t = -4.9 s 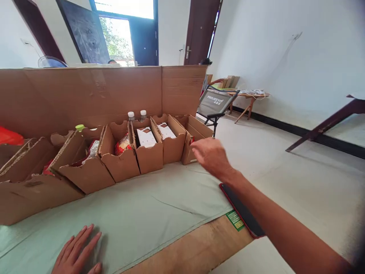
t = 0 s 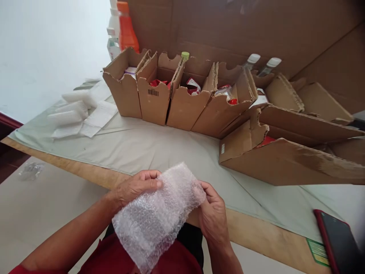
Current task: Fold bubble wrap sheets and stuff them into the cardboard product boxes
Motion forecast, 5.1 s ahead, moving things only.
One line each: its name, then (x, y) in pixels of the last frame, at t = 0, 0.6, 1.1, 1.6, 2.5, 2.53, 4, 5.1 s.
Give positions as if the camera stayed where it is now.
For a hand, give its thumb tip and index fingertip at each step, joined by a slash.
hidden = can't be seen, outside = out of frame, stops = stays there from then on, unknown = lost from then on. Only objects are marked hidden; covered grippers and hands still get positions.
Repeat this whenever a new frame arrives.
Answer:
square bubble wrap sheet: (159, 215) (174, 193) (164, 207) (171, 179) (168, 185) (169, 186) (183, 191) (185, 185)
left hand: (165, 183)/(163, 185) (166, 194)/(167, 174) (145, 164)/(147, 171) (166, 160)/(173, 152) (141, 221)/(160, 195) (139, 222)/(159, 197) (157, 193)/(161, 196) (159, 192)/(172, 186)
right hand: (194, 187)/(190, 183) (187, 186)/(186, 174) (210, 187)/(207, 184) (207, 183)/(209, 172) (200, 191)/(207, 176) (202, 193)/(208, 178) (214, 218)/(218, 201) (222, 213)/(210, 203)

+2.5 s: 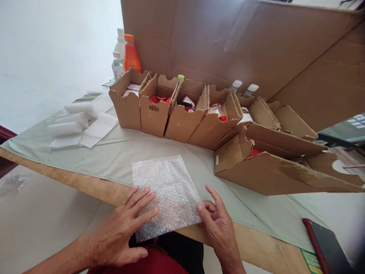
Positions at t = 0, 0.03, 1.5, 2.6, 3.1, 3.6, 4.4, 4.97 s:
square bubble wrap sheet: (167, 196) (168, 198) (182, 202) (183, 196) (180, 187) (179, 186) (177, 182) (177, 181)
left hand: (140, 237)/(160, 207) (137, 238)/(159, 209) (157, 205)/(160, 208) (158, 204)/(171, 198) (176, 157)/(179, 151) (171, 221)/(186, 208) (167, 187)/(173, 183) (162, 190)/(170, 175)
right hand: (198, 202)/(204, 187) (200, 204)/(205, 189) (212, 230)/(215, 212) (220, 224)/(208, 215) (203, 205)/(202, 191) (198, 215)/(190, 204) (188, 194)/(188, 183) (190, 218)/(181, 203)

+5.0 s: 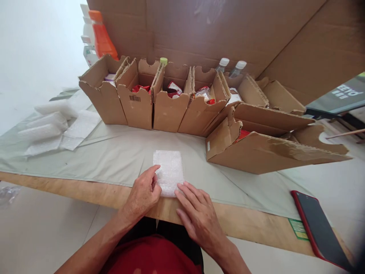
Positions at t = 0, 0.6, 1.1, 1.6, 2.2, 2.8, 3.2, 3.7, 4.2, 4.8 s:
cardboard box with red snack packets: (271, 143) (271, 143) (271, 143) (271, 143) (271, 143) (284, 160) (285, 157) (280, 156) (280, 156) (282, 146)
square bubble wrap sheet: (169, 172) (169, 178) (164, 172) (162, 199) (266, 204) (314, 121) hidden hidden hidden (193, 175)
left hand: (154, 183)/(160, 167) (156, 188)/(164, 179) (151, 184)/(152, 175) (162, 199)/(163, 184) (215, 175)/(228, 143) (239, 156)/(250, 159) (240, 155)/(251, 158) (238, 155)/(251, 157) (238, 155)/(252, 158) (242, 153)/(254, 150)
right hand: (183, 206)/(173, 193) (184, 191)/(176, 182) (176, 181)/(172, 175) (174, 206)/(171, 194) (283, 219)/(259, 203) (298, 131)/(294, 141) unknown

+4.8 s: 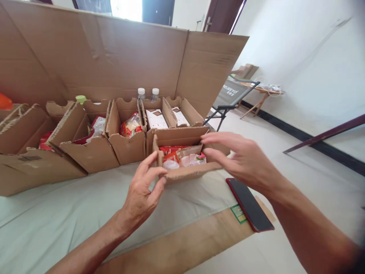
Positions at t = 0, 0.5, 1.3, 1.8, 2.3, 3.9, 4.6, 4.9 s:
cardboard box with red snack packets: (188, 158) (185, 158) (152, 209) (141, 207) (235, 193) (208, 127) stops
cardboard box with white carton: (184, 113) (184, 113) (184, 113) (184, 113) (184, 113) (184, 113) (220, 185) (205, 195)
left hand: (161, 177)/(168, 171) (172, 173)/(161, 152) (103, 244)/(105, 215) (101, 243)/(106, 228) (167, 202)/(168, 183) (163, 208)/(170, 200) (161, 198)/(161, 185) (175, 190)/(164, 161)
right hand: (207, 147)/(202, 144) (211, 168)/(209, 160) (184, 226)/(189, 202) unknown

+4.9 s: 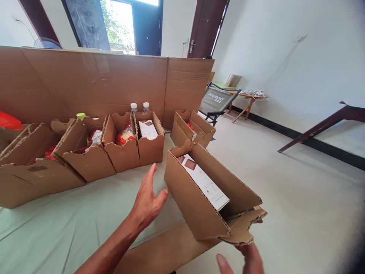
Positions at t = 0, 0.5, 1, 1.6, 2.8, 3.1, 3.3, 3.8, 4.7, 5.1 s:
cardboard box with white carton: (186, 185) (171, 200) (129, 172) (125, 170) (127, 164) stops
long bubble wrap strip: outside outside outside outside outside outside outside outside (65, 265) (102, 236)
left hand: (164, 188)/(154, 164) (134, 215)/(131, 194) (102, 204)/(100, 191) (101, 207)/(99, 190) (64, 219)/(62, 197) outside outside outside outside/(51, 272) (24, 242)/(37, 240)

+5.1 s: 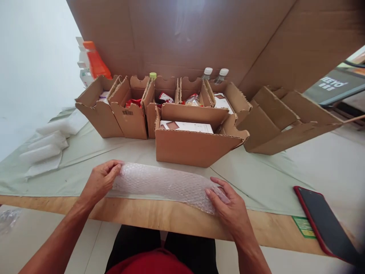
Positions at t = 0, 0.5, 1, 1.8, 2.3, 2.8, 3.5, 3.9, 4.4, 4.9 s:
long bubble wrap strip: (168, 186) (171, 181) (176, 182) (140, 194) (132, 171) (132, 164) (134, 179) (135, 187) (133, 190) (149, 203)
left hand: (121, 165)/(125, 167) (141, 176)/(147, 171) (142, 177)/(146, 173) (128, 153)/(125, 136) (123, 183)/(129, 170) (126, 168)/(123, 152) (126, 191)/(128, 181) (130, 196)/(134, 188) (118, 207)/(123, 192) (145, 203)/(147, 194)
right hand: (207, 188)/(209, 181) (180, 187)/(176, 178) (226, 188)/(223, 181) unknown

